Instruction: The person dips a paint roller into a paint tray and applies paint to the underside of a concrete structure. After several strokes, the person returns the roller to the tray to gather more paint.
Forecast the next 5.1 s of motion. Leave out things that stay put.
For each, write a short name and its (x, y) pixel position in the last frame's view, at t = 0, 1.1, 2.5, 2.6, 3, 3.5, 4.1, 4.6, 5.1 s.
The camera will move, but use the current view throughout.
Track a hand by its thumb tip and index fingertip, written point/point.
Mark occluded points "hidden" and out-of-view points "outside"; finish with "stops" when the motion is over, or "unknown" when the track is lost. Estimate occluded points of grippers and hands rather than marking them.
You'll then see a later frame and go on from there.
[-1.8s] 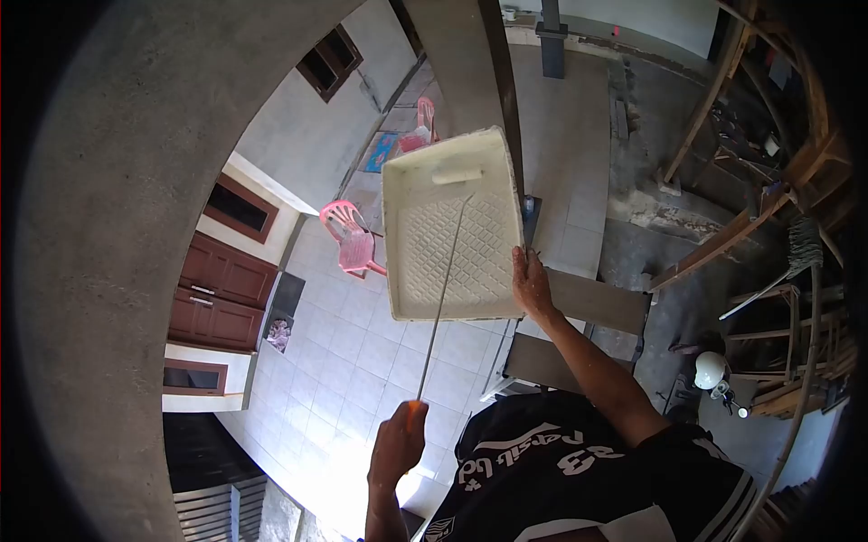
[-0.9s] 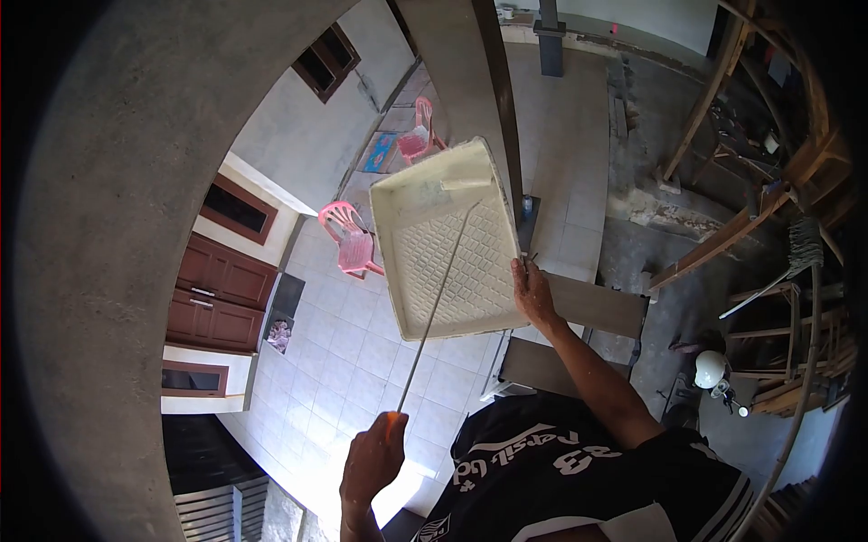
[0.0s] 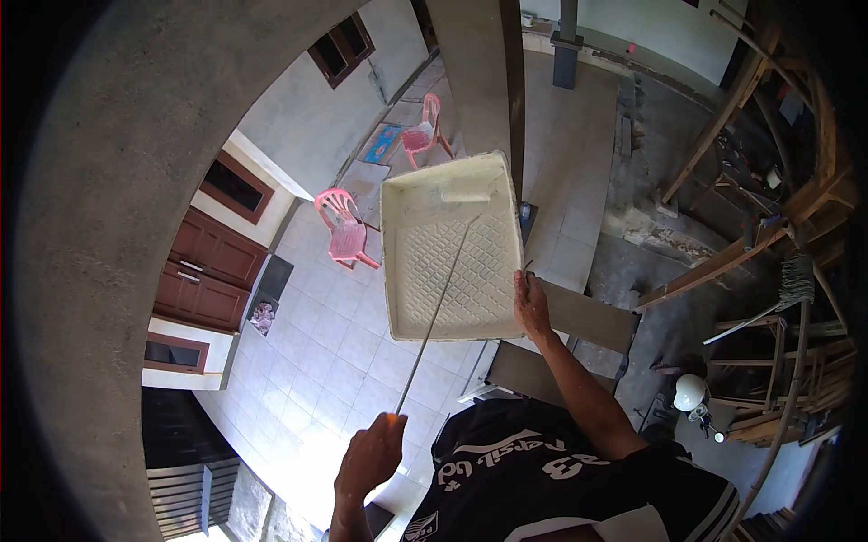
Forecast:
long-handled paint roller with orange grip: (433, 322) (388, 319) (393, 323) (393, 338) (386, 329) (429, 288) (340, 226) (70, 315) hidden
left hand: (397, 432)/(397, 424) (376, 413)/(372, 415) (374, 430)/(371, 426) (376, 438)/(373, 435) (368, 453)/(360, 460) (344, 472)/(342, 477) (290, 512)/(301, 515) outside outside

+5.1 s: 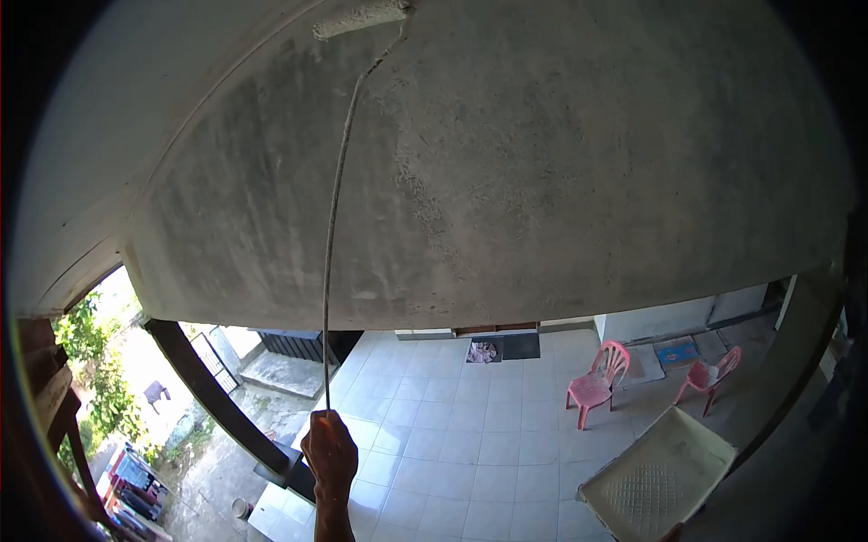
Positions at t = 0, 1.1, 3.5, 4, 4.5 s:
long-handled paint roller with orange grip: (332, 224) hidden hidden (389, 257) (390, 230)

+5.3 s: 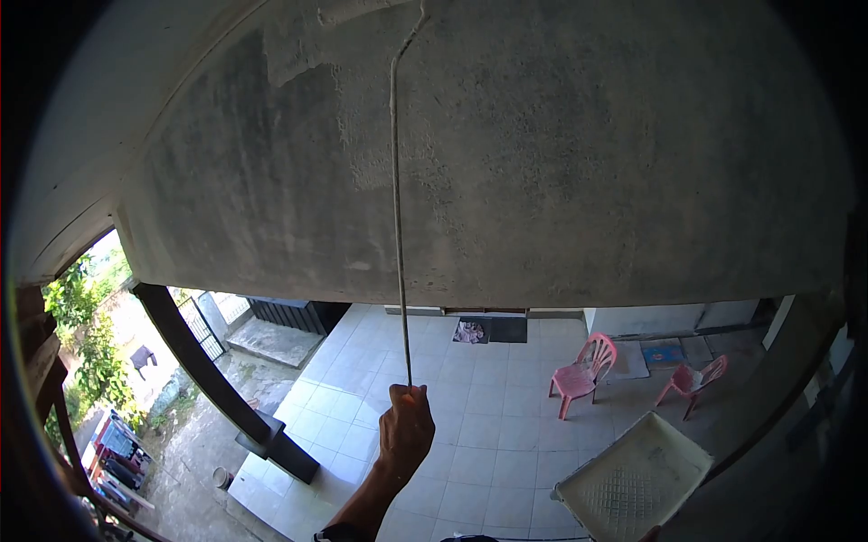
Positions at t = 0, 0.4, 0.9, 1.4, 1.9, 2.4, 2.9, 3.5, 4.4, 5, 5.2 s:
long-handled paint roller with orange grip: (397, 210) (431, 321) (432, 309) (430, 270) (454, 369) (459, 395) (459, 408) (462, 355) (438, 363) (447, 377) (454, 391)
left hand: (426, 395)/(413, 399) (449, 462)/(439, 464) (450, 478)/(452, 481) (437, 431)/(446, 453) (453, 475)/(459, 496) (456, 489)/(464, 509) (455, 496)/(461, 513) (465, 466)/(470, 484) (454, 467)/(458, 484) (460, 481)/(456, 475) (468, 489)/(464, 485)

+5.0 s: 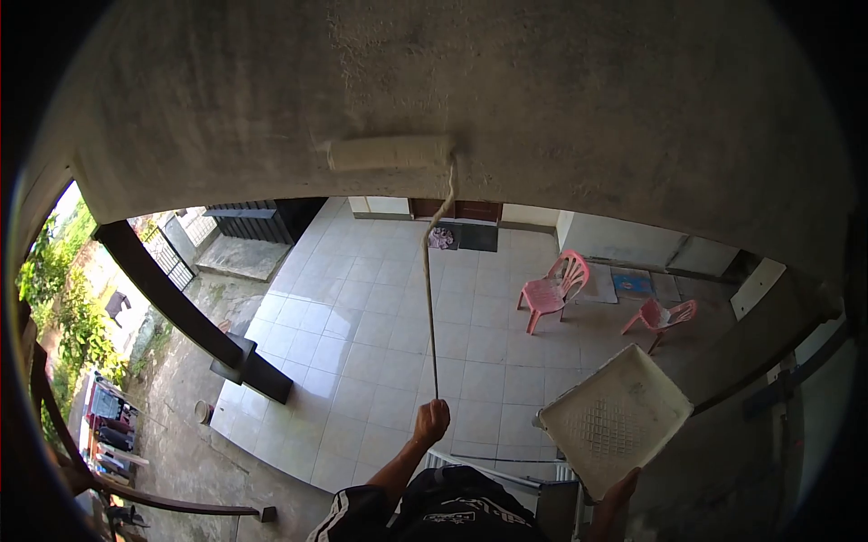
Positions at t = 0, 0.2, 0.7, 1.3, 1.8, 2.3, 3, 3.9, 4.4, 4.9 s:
long-handled paint roller with orange grip: (429, 289) (436, 304) (428, 202) (454, 303) (459, 322) (456, 331) (351, 254) (361, 251) (362, 209) (335, 175)
left hand: (443, 406)/(440, 401) (452, 417)/(449, 412) (436, 370)/(445, 396) (458, 415)/(455, 407) (447, 430)/(452, 441) (436, 450)/(438, 453) (397, 388)/(391, 389) (405, 392)/(391, 377) (412, 360)/(425, 391) (390, 332)/(410, 367)

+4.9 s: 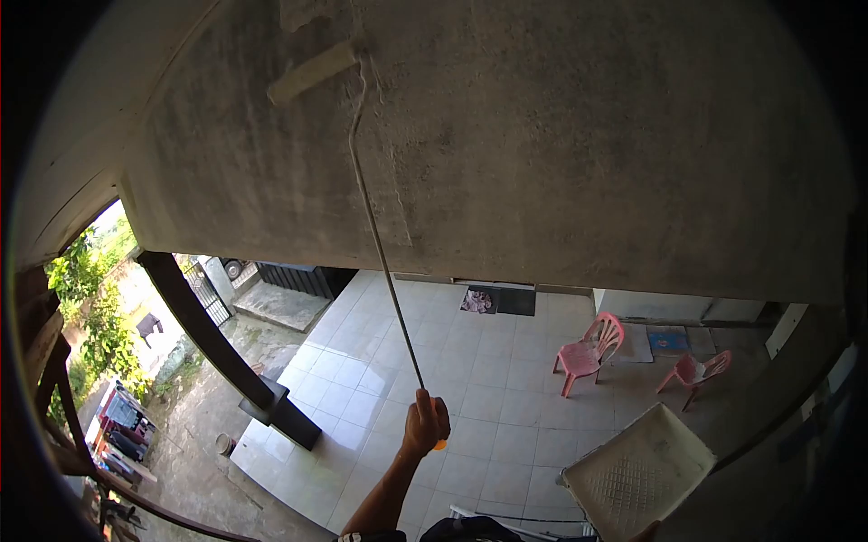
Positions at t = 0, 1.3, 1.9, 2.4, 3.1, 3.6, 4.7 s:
long-handled paint roller with orange grip: (377, 247) (354, 199) (361, 204) (355, 195) (364, 211) (380, 280) (414, 359)
left hand: (421, 390)/(437, 423) (372, 353)/(393, 395) (386, 356)/(406, 398) (378, 342)/(402, 387) (389, 361)/(409, 401) (413, 423)/(413, 423) (445, 482)/(441, 480)

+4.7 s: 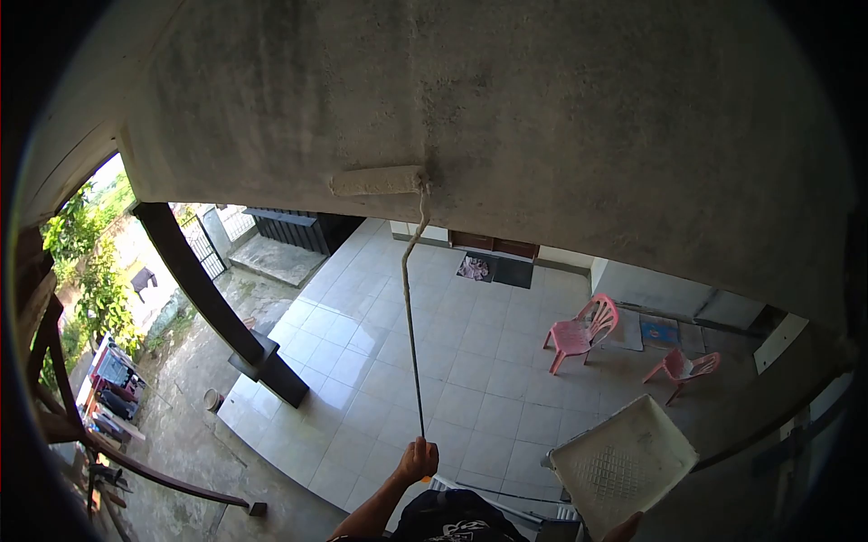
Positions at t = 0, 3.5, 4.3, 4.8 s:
long-handled paint roller with orange grip: (410, 321) (479, 301) (472, 336) (471, 350)
left hand: (431, 453)/(427, 450) (463, 441)/(460, 429) (447, 459)/(442, 449) (448, 466)/(443, 460)

